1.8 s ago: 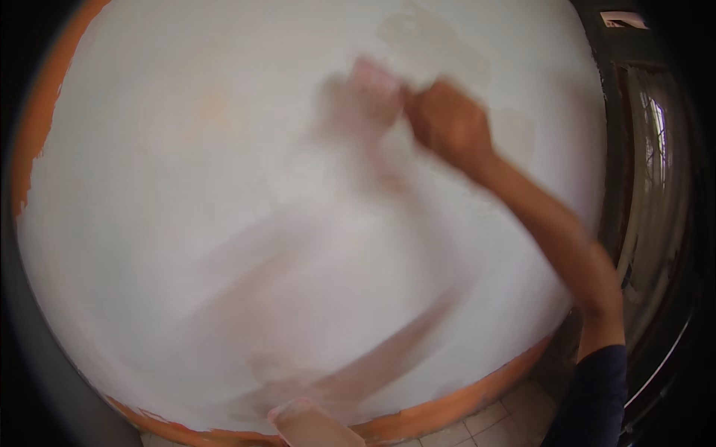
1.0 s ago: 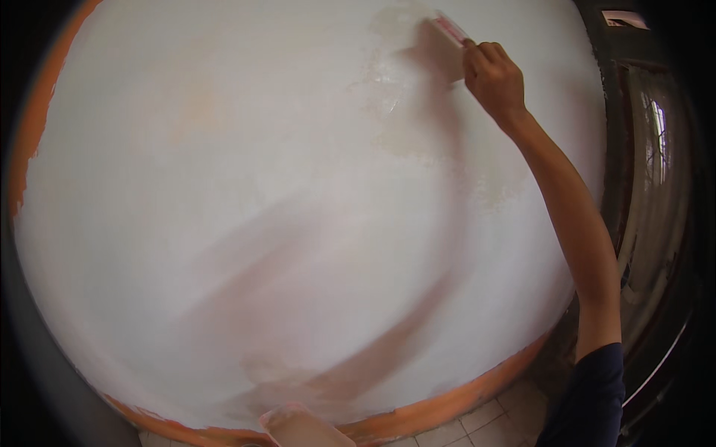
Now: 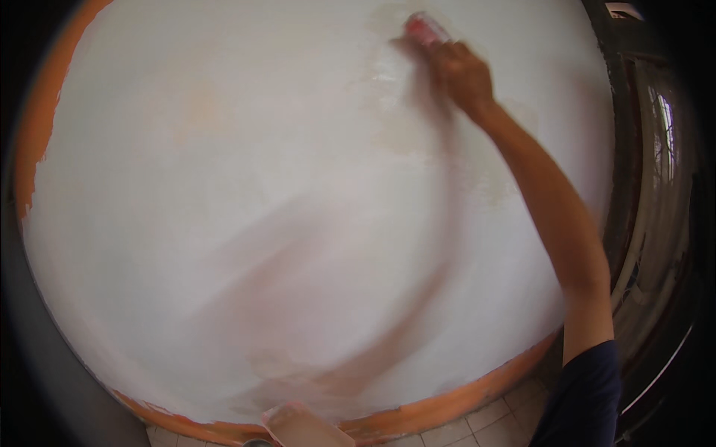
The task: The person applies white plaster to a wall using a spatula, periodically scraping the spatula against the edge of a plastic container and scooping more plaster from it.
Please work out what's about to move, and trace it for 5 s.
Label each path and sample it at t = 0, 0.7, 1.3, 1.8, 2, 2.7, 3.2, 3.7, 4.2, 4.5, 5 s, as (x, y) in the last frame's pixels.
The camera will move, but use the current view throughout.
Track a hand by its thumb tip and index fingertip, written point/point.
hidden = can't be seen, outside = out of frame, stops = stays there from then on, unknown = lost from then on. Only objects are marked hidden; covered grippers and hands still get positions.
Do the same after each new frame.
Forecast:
red plastic spatula: (426, 30) (271, 30) (492, 270) (551, 303) (565, 300) (602, 258) (607, 257) (610, 249) (609, 246) (604, 256) (609, 253)
pink plastic plaster container: (305, 429) hidden hidden hidden hidden hidden hidden (594, 285) (599, 279) (598, 281) (595, 286)
right hand: (439, 67)/(434, 55) (288, 50)/(289, 42) (523, 280)/(523, 275) (564, 307)/(559, 306) (578, 301)/(573, 300) (611, 262)/(608, 263) (612, 253)/(609, 257) (615, 244)/(612, 244) (613, 246)/(613, 245) (609, 257)/(608, 257) (615, 254)/(613, 251)

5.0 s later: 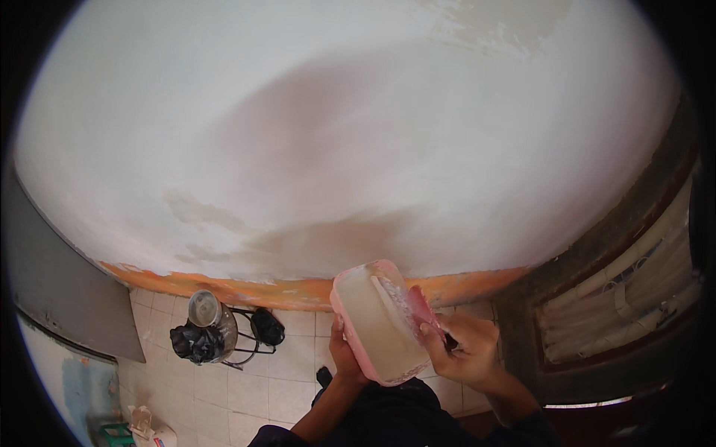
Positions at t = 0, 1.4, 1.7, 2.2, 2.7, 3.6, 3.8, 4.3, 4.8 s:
red plastic spatula: (412, 311) (423, 317) (426, 313) (428, 303) (417, 303) (417, 312) (412, 315) (414, 314) (412, 295)
right hand: (429, 324)/(430, 316) (437, 335)/(446, 334) (439, 330)/(447, 330) (449, 313)/(449, 314) (440, 314)/(442, 307) (436, 326)/(442, 324) (437, 330)/(442, 323) (439, 325)/(445, 324) (437, 301)/(435, 298)

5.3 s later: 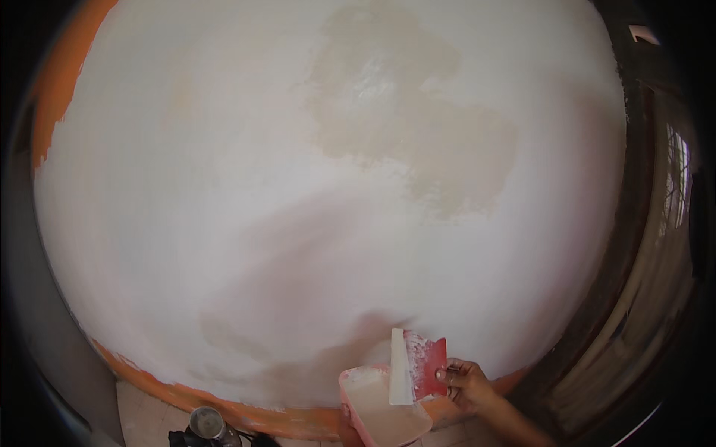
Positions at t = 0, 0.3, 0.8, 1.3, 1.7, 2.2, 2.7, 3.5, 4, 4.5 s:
red plastic spatula: (418, 365) (424, 294) (467, 17) (434, 105) (483, 108) (516, 3) outside outside outside hidden
pink plastic plaster container: (384, 409) (380, 405) (378, 402) (384, 402) (403, 404) (439, 388) (493, 360) (522, 259) (526, 157) (436, 406)
left hand: (342, 408)/(371, 394) (338, 405)/(368, 391) (335, 409)/(368, 388) (341, 421)/(364, 394) (359, 433)/(387, 397) (393, 425)/(416, 382) (456, 422)/(469, 360) (499, 299)/(487, 255) (510, 130)/(490, 164) outside/(404, 397)
right hand: (439, 374)/(439, 368) (451, 301)/(448, 297) (477, 48)/(474, 33) (468, 130)/(465, 121) (498, 142)/(497, 128) (521, 38)/(520, 29) outside outside outside outside

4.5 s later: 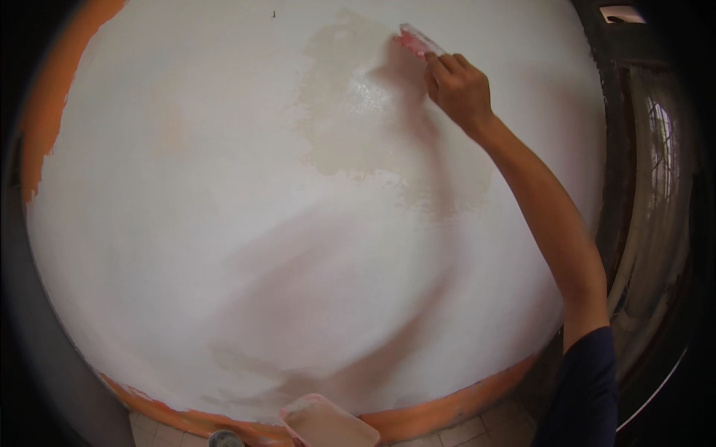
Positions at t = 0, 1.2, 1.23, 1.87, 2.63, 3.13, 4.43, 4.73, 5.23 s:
red plastic spatula: (416, 42) (362, 225) (383, 194) (384, 218) (430, 155) (357, 347) (343, 307) (342, 241) (337, 344)
pink plastic plaster container: (328, 424) (326, 443) (328, 442) (335, 439) (343, 435) hidden hidden (311, 438) (309, 433)
left hand: (292, 445)/(318, 419) outside/(319, 439) outside/(317, 439) unknown
right hand: (423, 78)/(423, 75) (388, 252)/(385, 252) (400, 215)/(399, 216) (397, 253)/(395, 248) (440, 173)/(441, 172) (384, 351)/(379, 347) (362, 332)/(355, 325) (369, 257)/(366, 255) (359, 360)/(354, 354)

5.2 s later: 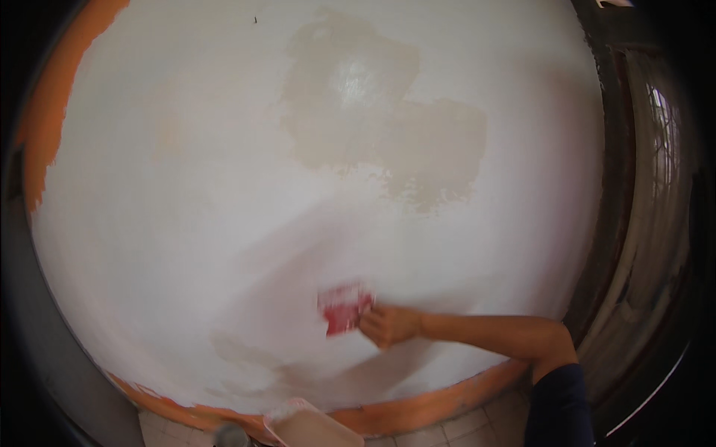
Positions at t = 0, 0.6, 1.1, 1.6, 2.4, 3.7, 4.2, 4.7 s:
red plastic spatula: (346, 307) (400, 255) outside outside (241, 439) (255, 444) (277, 445) (264, 440)
pink plastic plaster container: (311, 427) (356, 442) hidden hidden outside outside outside outside
left hand: outside/(301, 427) outside/(345, 441) unknown
right hand: (374, 328)/(368, 320) (419, 290)/(414, 278) outside outside (250, 446)/(250, 442) outside outside outside/(275, 446)

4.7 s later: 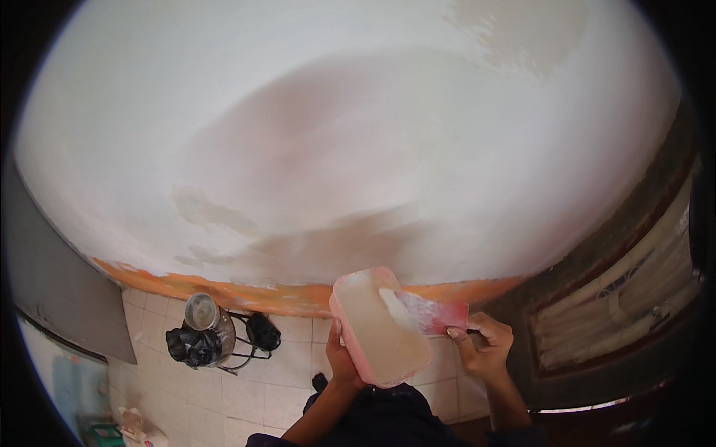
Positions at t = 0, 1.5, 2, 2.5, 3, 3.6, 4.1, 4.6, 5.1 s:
red plastic spatula: (430, 314) (428, 283) (402, 307) (437, 234) hidden outside outside hidden hidden
pink plastic plaster container: (379, 327) (371, 314) (363, 316) (373, 299) (369, 295) (378, 312) (396, 352) outside hidden
left hand: (336, 319)/(363, 304) (324, 308)/(358, 291) (315, 307)/(354, 289) (324, 288)/(365, 263) (317, 287)/(358, 261) (323, 320)/(360, 278) (335, 378)/(369, 324) outside unknown
right hand: (450, 328)/(453, 321) (439, 309)/(439, 298) (422, 319)/(428, 301) (461, 255)/(458, 243) unknown

